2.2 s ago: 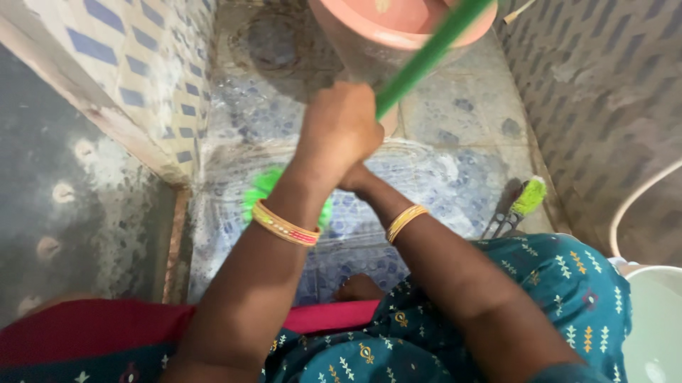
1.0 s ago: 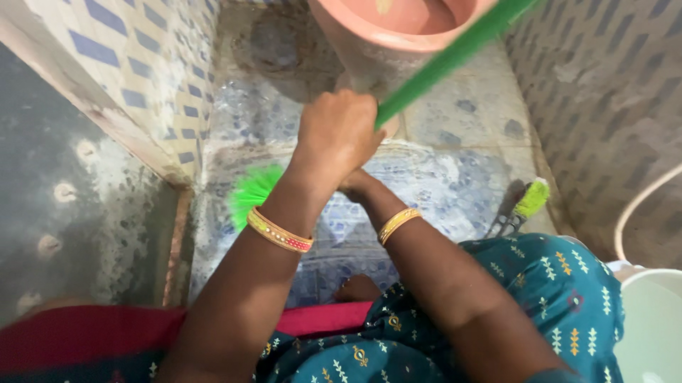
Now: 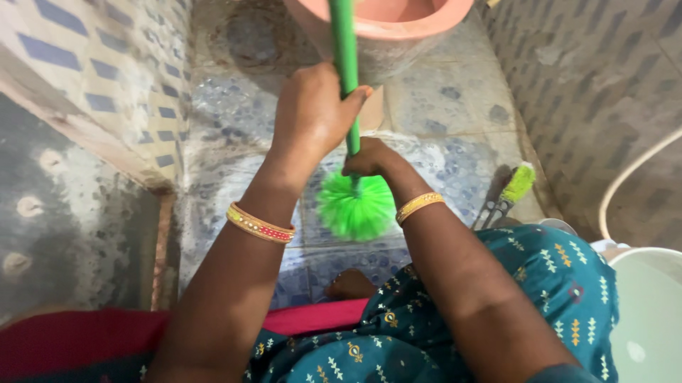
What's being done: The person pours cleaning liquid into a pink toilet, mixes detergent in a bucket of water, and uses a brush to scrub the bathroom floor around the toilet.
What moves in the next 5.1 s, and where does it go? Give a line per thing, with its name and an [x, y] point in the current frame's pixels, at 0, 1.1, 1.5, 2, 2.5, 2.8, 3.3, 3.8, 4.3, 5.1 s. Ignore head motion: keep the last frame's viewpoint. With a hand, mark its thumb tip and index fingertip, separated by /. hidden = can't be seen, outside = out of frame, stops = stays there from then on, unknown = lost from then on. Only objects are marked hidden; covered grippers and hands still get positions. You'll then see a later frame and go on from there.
long-handled green round brush: [353, 140] [254, 136] [235, 144] [239, 138] [280, 146] [364, 138] [367, 137] [215, 165] [212, 172] [327, 146]
left hand: [367, 88]/[345, 88] [282, 109]/[274, 102] [262, 104]/[244, 110] [265, 107]/[253, 114] [306, 83]/[282, 97] [397, 81]/[367, 100] [383, 117]/[369, 106] [216, 148]/[188, 138] [219, 155]/[197, 143] [327, 121]/[319, 112]
right hand: [341, 173]/[347, 164] [226, 164]/[227, 147] [215, 184]/[204, 152] [219, 165]/[223, 150] [276, 172]/[269, 162] [356, 163]/[354, 157] [359, 165]/[352, 156] [221, 191]/[210, 182] [218, 204]/[209, 198] [331, 177]/[326, 176]

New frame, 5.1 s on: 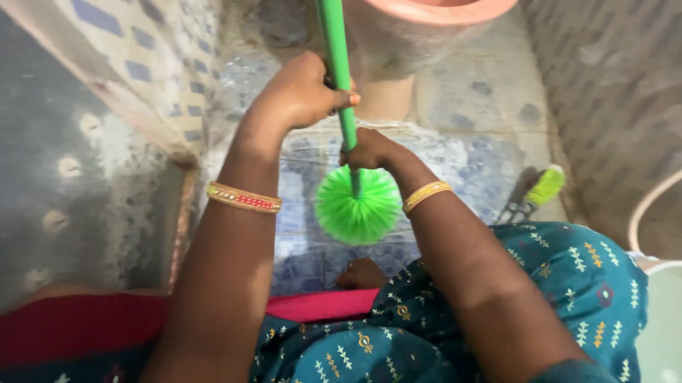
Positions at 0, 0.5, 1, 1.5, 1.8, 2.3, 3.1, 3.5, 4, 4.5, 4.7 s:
long-handled green round brush: [348, 130] [408, 129] [317, 124] [246, 138] [275, 134] [399, 125] [256, 126] [221, 130] [288, 121] [395, 116] [361, 101]
left hand: [354, 101]/[345, 91] [409, 123]/[398, 117] [338, 87]/[316, 88] [272, 99]/[240, 100] [288, 87]/[272, 80] [400, 99]/[383, 97] [258, 87]/[220, 91] [225, 86]/[193, 86] [275, 79]/[258, 75] [402, 108]/[385, 102] [371, 86]/[351, 81]
right hand: [347, 163]/[343, 162] [411, 159]/[415, 156] [306, 160]/[299, 143] [242, 162]/[234, 154] [264, 156]/[266, 145] [393, 161]/[400, 156] [255, 163]/[259, 162] [217, 167]/[223, 157] [286, 158]/[298, 155] [397, 156]/[411, 147] [360, 142]/[371, 130]

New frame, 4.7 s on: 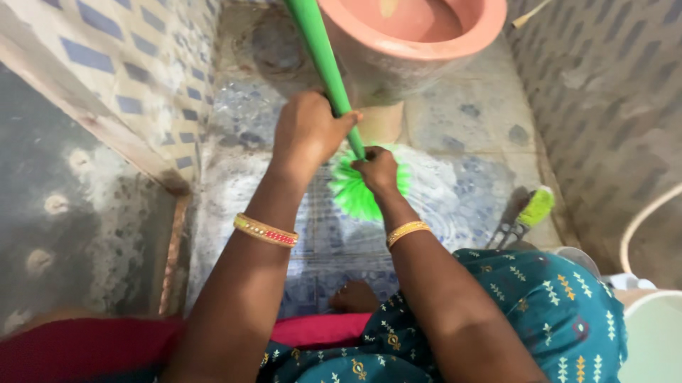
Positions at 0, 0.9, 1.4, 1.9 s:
long-handled green round brush: [351, 130] [251, 118] [350, 119] [283, 90]
left hand: [359, 120]/[339, 115] [255, 101]/[245, 89] [356, 99]/[347, 78] [286, 80]/[279, 65]
right hand: [353, 167]/[363, 155] [256, 143]/[258, 126] [341, 147]/[358, 138] [280, 118]/[285, 105]

